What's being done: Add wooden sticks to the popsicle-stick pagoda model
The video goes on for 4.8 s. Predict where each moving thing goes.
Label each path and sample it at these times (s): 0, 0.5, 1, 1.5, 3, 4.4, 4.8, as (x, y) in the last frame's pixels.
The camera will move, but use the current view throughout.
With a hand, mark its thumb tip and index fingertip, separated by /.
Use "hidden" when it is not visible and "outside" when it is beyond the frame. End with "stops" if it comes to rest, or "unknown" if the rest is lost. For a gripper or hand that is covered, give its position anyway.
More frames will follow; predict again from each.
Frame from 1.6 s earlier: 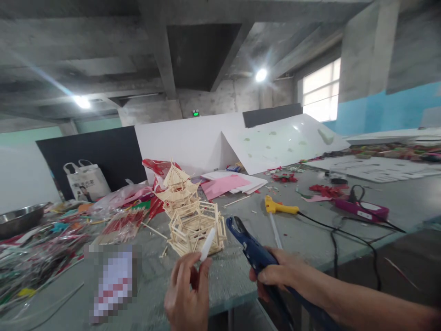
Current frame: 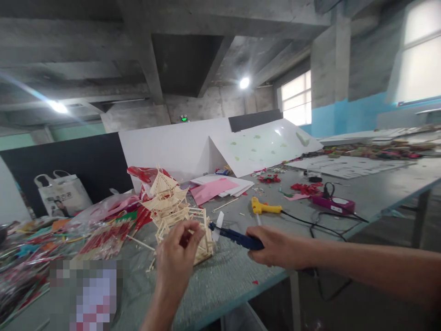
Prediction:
blue-handled cutting pliers: (243, 240) (245, 230) (222, 217) (225, 208) (220, 189) hidden (226, 205)
small white strip: (218, 226) (208, 201) (197, 185) (199, 188) (205, 175) (190, 203) (182, 222)
left hand: (201, 228)/(198, 226) (211, 193)/(208, 194) (193, 191)/(190, 192) (201, 188)/(198, 191) (199, 169)/(202, 171) (192, 207)/(187, 200) (185, 224)/(181, 219)
right hand: (256, 255)/(255, 254) (258, 243)/(251, 235) (218, 224)/(217, 222) (220, 213)/(221, 216) (212, 190)/(216, 195) unknown

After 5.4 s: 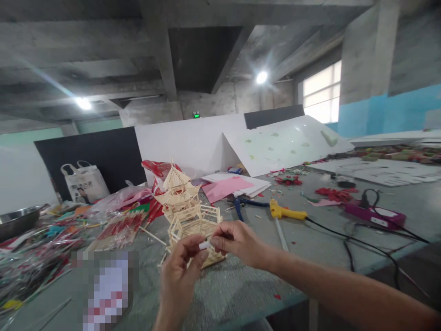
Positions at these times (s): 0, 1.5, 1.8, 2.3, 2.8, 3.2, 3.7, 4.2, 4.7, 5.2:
small white strip: (205, 245) (175, 207) (173, 211) (174, 208) (176, 201) (173, 197) (175, 197) (176, 197) (176, 196) (173, 205)
stick pagoda roof section: (178, 190) (178, 190) (178, 190) (174, 185) stops
left hand: (207, 251)/(201, 239) (174, 210)/(172, 210) (173, 213)/(170, 213) (172, 209)/(170, 209) (173, 202)/(172, 202) (171, 198)/(170, 199) (173, 198)/(171, 200) (173, 199)/(173, 200) (172, 197)/(171, 198) (170, 206)/(168, 207)
right hand: (209, 241)/(214, 248) (218, 208)/(217, 211) (209, 196)/(210, 199) (190, 201)/(195, 202) (184, 194)/(190, 197) (180, 190)/(189, 191) (181, 190)/(190, 191) (181, 191)/(191, 192) (180, 190)/(189, 190) (179, 193)/(189, 194)

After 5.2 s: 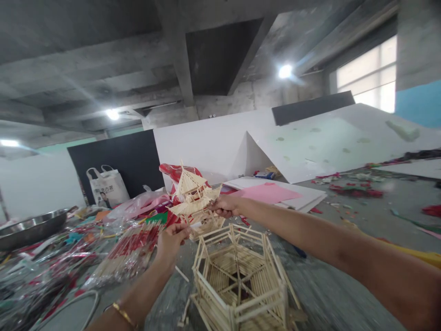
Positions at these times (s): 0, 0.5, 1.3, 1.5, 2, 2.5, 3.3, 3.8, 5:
small white strip: (195, 225) (180, 267) outside outside outside outside outside outside outside
stick pagoda roof section: (194, 196) (199, 202) (209, 218) stops
left hand: (192, 227)/(189, 228) (167, 275)/(165, 272) outside outside outside outside outside unknown
right hand: (204, 209)/(216, 210) (223, 216)/(231, 216) unknown

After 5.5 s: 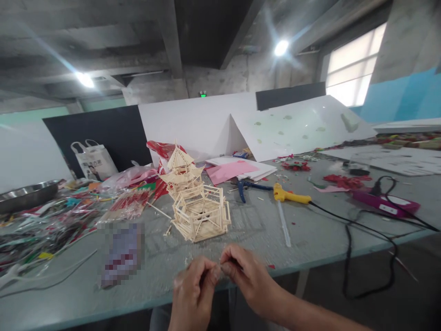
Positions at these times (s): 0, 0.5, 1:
left hand: (216, 268)/(218, 280) (210, 272)/(215, 277) (207, 275)/(214, 277)
right hand: (222, 264)/(225, 271) (223, 269)/(223, 277) (223, 277)/(218, 279)

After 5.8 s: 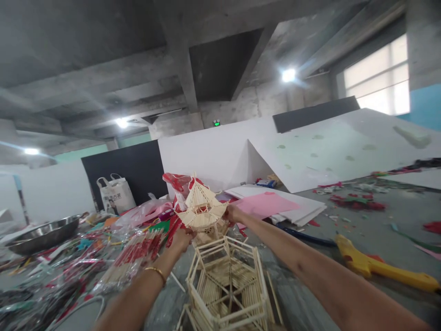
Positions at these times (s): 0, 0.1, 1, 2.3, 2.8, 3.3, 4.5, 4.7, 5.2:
small white strip: hidden hidden outside outside (239, 324) (243, 330) (240, 328) stops
stick pagoda roof section: (203, 210) (201, 210) (200, 218) stops
right hand: (224, 221)/(221, 220) (224, 222)/(223, 221) outside outside outside/(246, 324) (258, 330)/(247, 321) (254, 329)/(247, 329) outside/(250, 327) (262, 329)/(249, 304)

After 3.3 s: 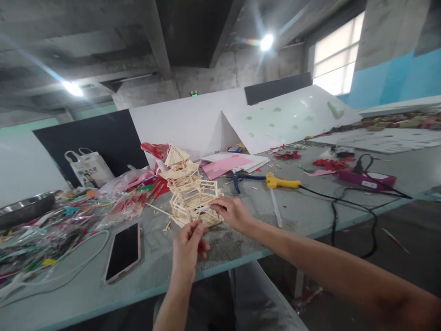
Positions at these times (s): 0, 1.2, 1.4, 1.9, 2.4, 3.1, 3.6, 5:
small white strip: (205, 209) (203, 208) (204, 207) (202, 207) (203, 205) (202, 206) (202, 206) (200, 200)
left hand: (203, 223)/(203, 222) (203, 209)/(203, 200) (201, 208)/(202, 201) (201, 207)/(202, 198) (204, 207)/(204, 197) (200, 206)/(203, 198) (198, 208)/(207, 200) (200, 209)/(203, 198)
right hand: (212, 206)/(207, 206) (210, 206)/(207, 209) (210, 207)/(209, 208) (213, 203)/(207, 195) (209, 205)/(208, 205) (209, 206)/(207, 205) (208, 208)/(207, 206) (215, 195)/(211, 194)

